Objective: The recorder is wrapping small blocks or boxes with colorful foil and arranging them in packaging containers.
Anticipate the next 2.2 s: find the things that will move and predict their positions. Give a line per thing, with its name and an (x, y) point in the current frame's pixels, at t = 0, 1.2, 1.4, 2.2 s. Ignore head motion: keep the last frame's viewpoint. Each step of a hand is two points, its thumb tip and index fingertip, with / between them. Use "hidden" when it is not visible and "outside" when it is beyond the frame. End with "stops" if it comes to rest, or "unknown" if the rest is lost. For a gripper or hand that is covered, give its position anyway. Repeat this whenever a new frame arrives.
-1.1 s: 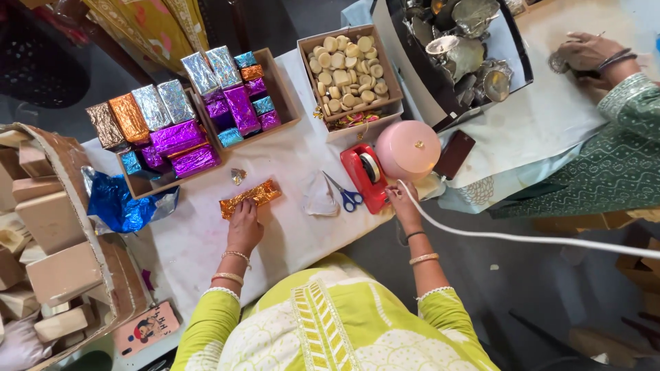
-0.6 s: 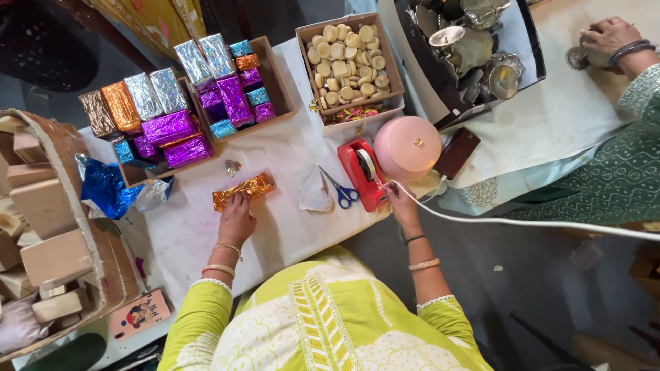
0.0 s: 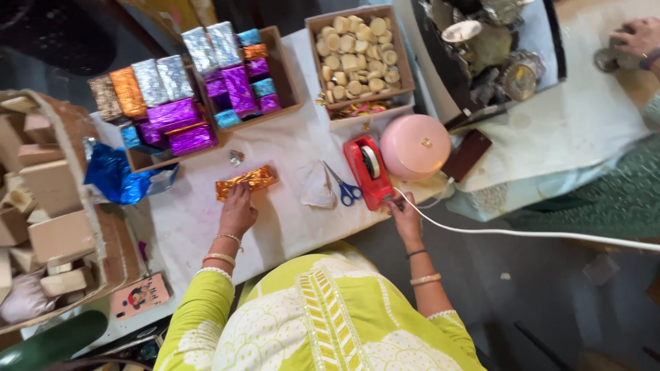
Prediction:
piece of clear tape: (389, 201) (396, 208) (352, 218) (254, 181)
right hand: (387, 202)/(393, 200) (391, 208)/(394, 207) (349, 218)/(351, 214) (256, 179)/(259, 177)

